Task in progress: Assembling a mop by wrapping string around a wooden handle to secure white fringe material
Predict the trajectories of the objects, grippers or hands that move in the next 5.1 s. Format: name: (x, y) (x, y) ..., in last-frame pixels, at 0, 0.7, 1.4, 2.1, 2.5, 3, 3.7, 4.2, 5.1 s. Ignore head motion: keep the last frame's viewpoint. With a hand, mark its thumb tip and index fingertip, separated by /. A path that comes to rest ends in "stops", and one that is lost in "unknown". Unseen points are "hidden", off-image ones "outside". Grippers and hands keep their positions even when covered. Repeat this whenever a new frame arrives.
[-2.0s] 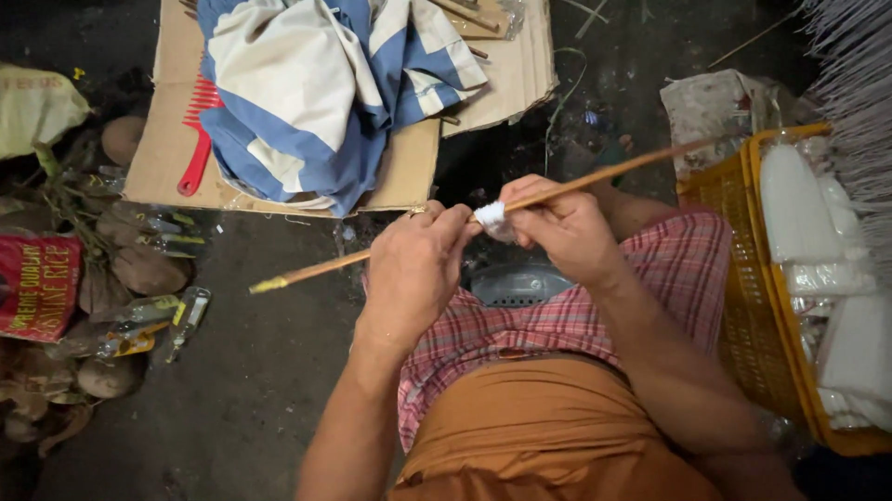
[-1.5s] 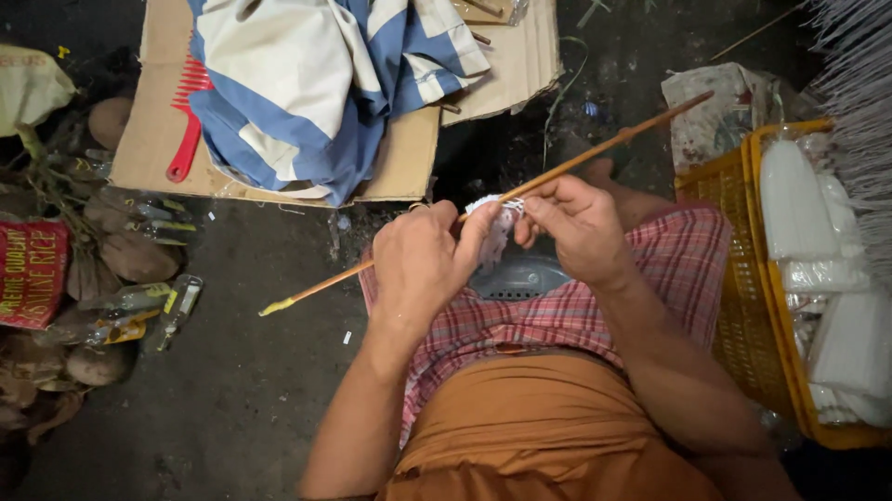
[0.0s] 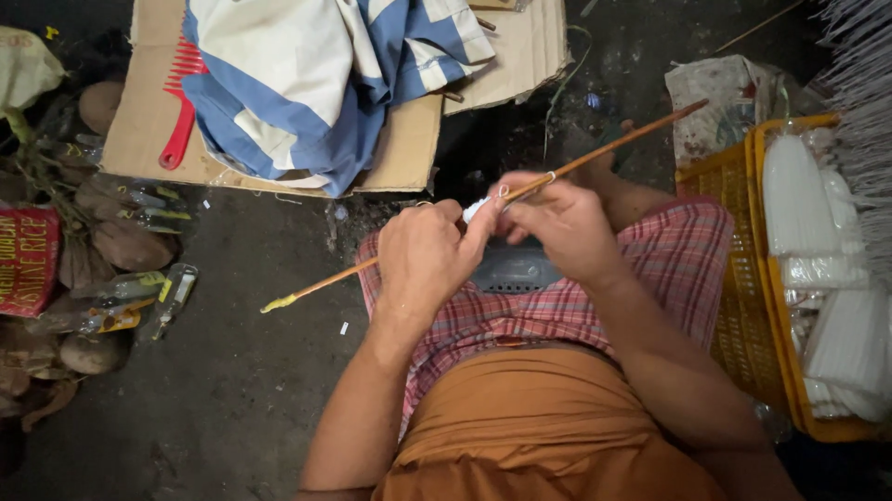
thin wooden stick with yellow tip: (491, 203) (495, 203) (485, 203) (465, 211) (458, 215) (482, 214) (447, 193) (456, 166) (505, 182)
bundle of white strings: (485, 213) (496, 223) (491, 217) (482, 216) (481, 224) (515, 235) (482, 217) (467, 198) (491, 207)
left hand: (495, 210)/(454, 240) (489, 206)/(461, 237) (494, 204)/(454, 232) (479, 211)/(446, 231) (472, 210)/(444, 229) (495, 211)/(477, 225) (458, 196)/(439, 202) (455, 170)/(434, 182) (476, 201)/(445, 227)
right hand: (512, 205)/(512, 180) (505, 214)/(504, 208) (528, 193)/(524, 197) (561, 172)/(553, 186) (568, 172)/(565, 174) (615, 190)/(612, 204) (619, 182)/(610, 198) (576, 188)/(569, 199) (514, 180)/(515, 161)

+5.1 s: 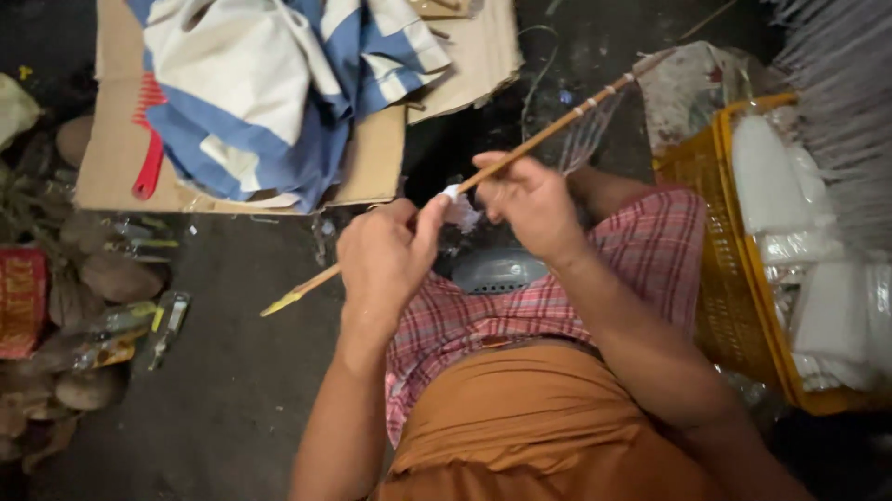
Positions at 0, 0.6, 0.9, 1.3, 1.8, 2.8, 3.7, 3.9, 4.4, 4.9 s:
left hand: (442, 203)/(416, 231) (444, 202)/(415, 235) (444, 201)/(418, 235) (452, 206)/(418, 236) (449, 205)/(417, 236) (447, 203)/(419, 234) (462, 207)/(423, 231) (460, 207)/(421, 231) (452, 210)/(420, 232) (444, 211)/(413, 234)
right hand: (480, 180)/(480, 161) (488, 185)/(483, 186) (472, 209)/(471, 202) (479, 201)/(474, 197) (491, 189)/(486, 188) (482, 200)/(480, 201) (494, 188)/(495, 196) (496, 187)/(493, 195) (504, 184)/(501, 190) (527, 168)/(522, 175)

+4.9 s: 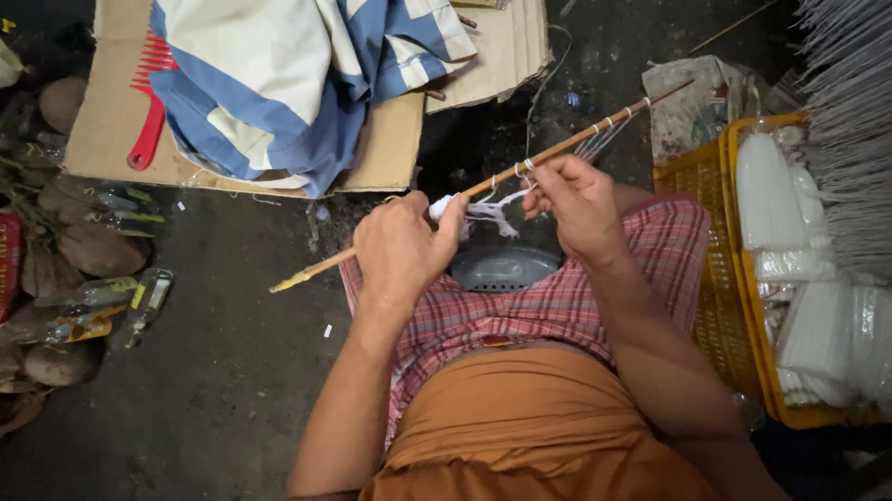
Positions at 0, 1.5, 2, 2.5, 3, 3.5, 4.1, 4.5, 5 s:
thin wooden stick with yellow tip: (488, 184) (502, 189) (503, 188) (502, 183) (501, 182) (495, 180) (511, 188) (501, 188) (501, 175)
left hand: (461, 204)/(425, 226) (475, 208)/(436, 228) (474, 207)/(436, 227) (471, 204)/(435, 226) (474, 203)/(437, 224) (466, 203)/(431, 225) (482, 210)/(442, 231) (478, 207)/(436, 228) (464, 197)/(439, 204)
right hand: (543, 167)/(538, 174) (575, 186)/(566, 193) (572, 193)/(558, 194) (572, 173)/(568, 177) (511, 194)/(509, 189) (549, 166)/(544, 165) (579, 193)/(560, 204) (602, 175)/(593, 182) (607, 177)/(593, 191)

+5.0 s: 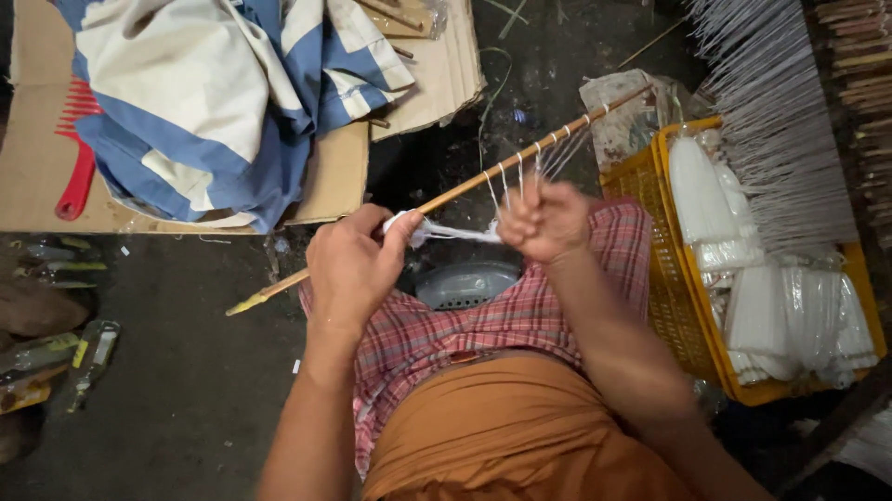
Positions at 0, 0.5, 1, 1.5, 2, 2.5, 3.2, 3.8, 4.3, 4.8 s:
thin wooden stick with yellow tip: (449, 195) (444, 163) (448, 178) (508, 158) (507, 155) (508, 157) stops
left hand: (415, 219)/(392, 227) (402, 192)/(399, 185) (411, 205)/(402, 185) (415, 220)/(387, 242) (402, 220)/(389, 245) (407, 221)/(388, 247) (421, 222)/(395, 248) (419, 222)/(390, 249) (437, 221)/(390, 249) (432, 221)/(390, 248)
right hand: (550, 188)/(539, 203) (518, 203)/(515, 213) (461, 231)/(459, 230) (477, 171)/(473, 175) (457, 202)/(452, 198) (446, 221)/(442, 214) (432, 231)/(440, 219) (456, 213)/(453, 213) (462, 211)/(455, 222) (453, 219)/(453, 218)

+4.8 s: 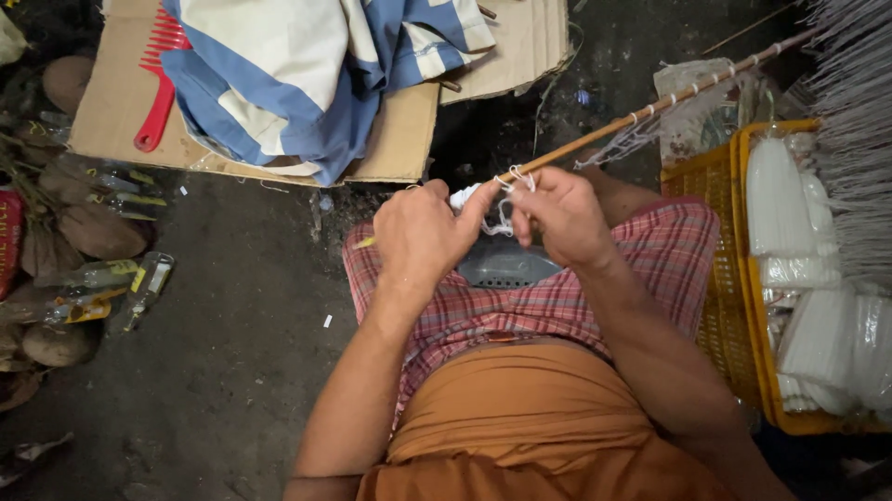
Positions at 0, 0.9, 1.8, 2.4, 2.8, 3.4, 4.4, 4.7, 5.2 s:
thin wooden stick with yellow tip: (588, 138) (580, 145) (581, 152) (592, 155) (585, 149) (574, 100) (580, 93) (576, 107) (584, 104)
bundle of white strings: (479, 203) (477, 200) (477, 202) (490, 211) (482, 203) (459, 195) (467, 189) stops
left hand: (495, 190)/(445, 214) (492, 190)/(441, 214) (492, 195)/(446, 215) (504, 197)/(456, 217) (489, 194)/(446, 215) (468, 163)/(423, 192) (467, 160)/(420, 191) (476, 162)/(427, 193) (477, 165)/(433, 190)
right hand: (513, 192)/(512, 191) (542, 176)/(536, 177) (551, 177)/(547, 169) (585, 190)/(578, 203) (641, 159)/(639, 168) (580, 190)/(575, 197) (559, 193)/(563, 171) (546, 211)/(546, 211) (527, 228)/(526, 209)

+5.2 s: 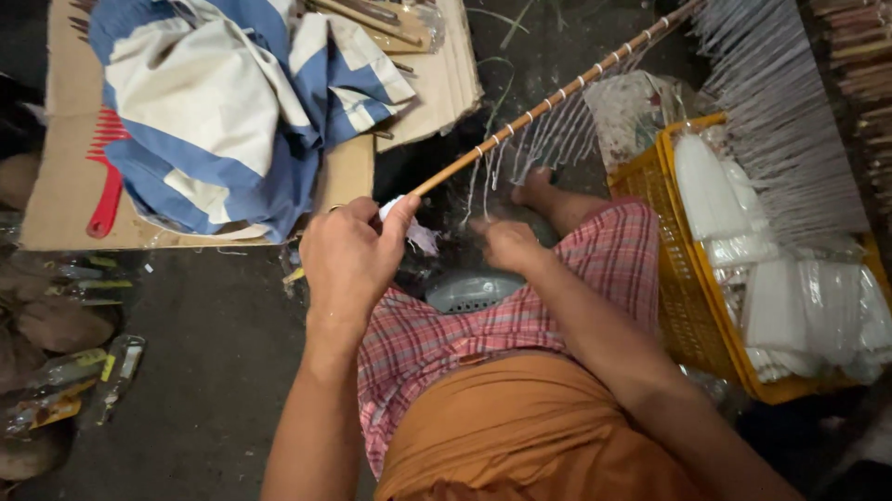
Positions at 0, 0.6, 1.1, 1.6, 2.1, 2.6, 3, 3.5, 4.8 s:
thin wooden stick with yellow tip: (496, 139) (514, 157) (531, 147) (529, 146) (532, 150) stops
bundle of white strings: (413, 230) (436, 230) (441, 220) (422, 230) (430, 236) (434, 232) (429, 229) (430, 234) (414, 234)
left hand: (412, 205)/(379, 233) (426, 219)/(399, 227) (429, 222)/(402, 248) (431, 220)/(399, 249) (426, 225)/(403, 250) (427, 224)/(403, 251) (427, 225)/(404, 250) (425, 226)/(406, 249) (421, 224)/(393, 248)
right hand: (485, 252)/(481, 235) (458, 182)/(459, 192) (455, 217)/(452, 208) (475, 201)/(472, 194) (449, 224)/(451, 215) (476, 197)/(478, 199) (478, 197)/(474, 197) (459, 219)/(457, 215) (490, 195)/(483, 197)

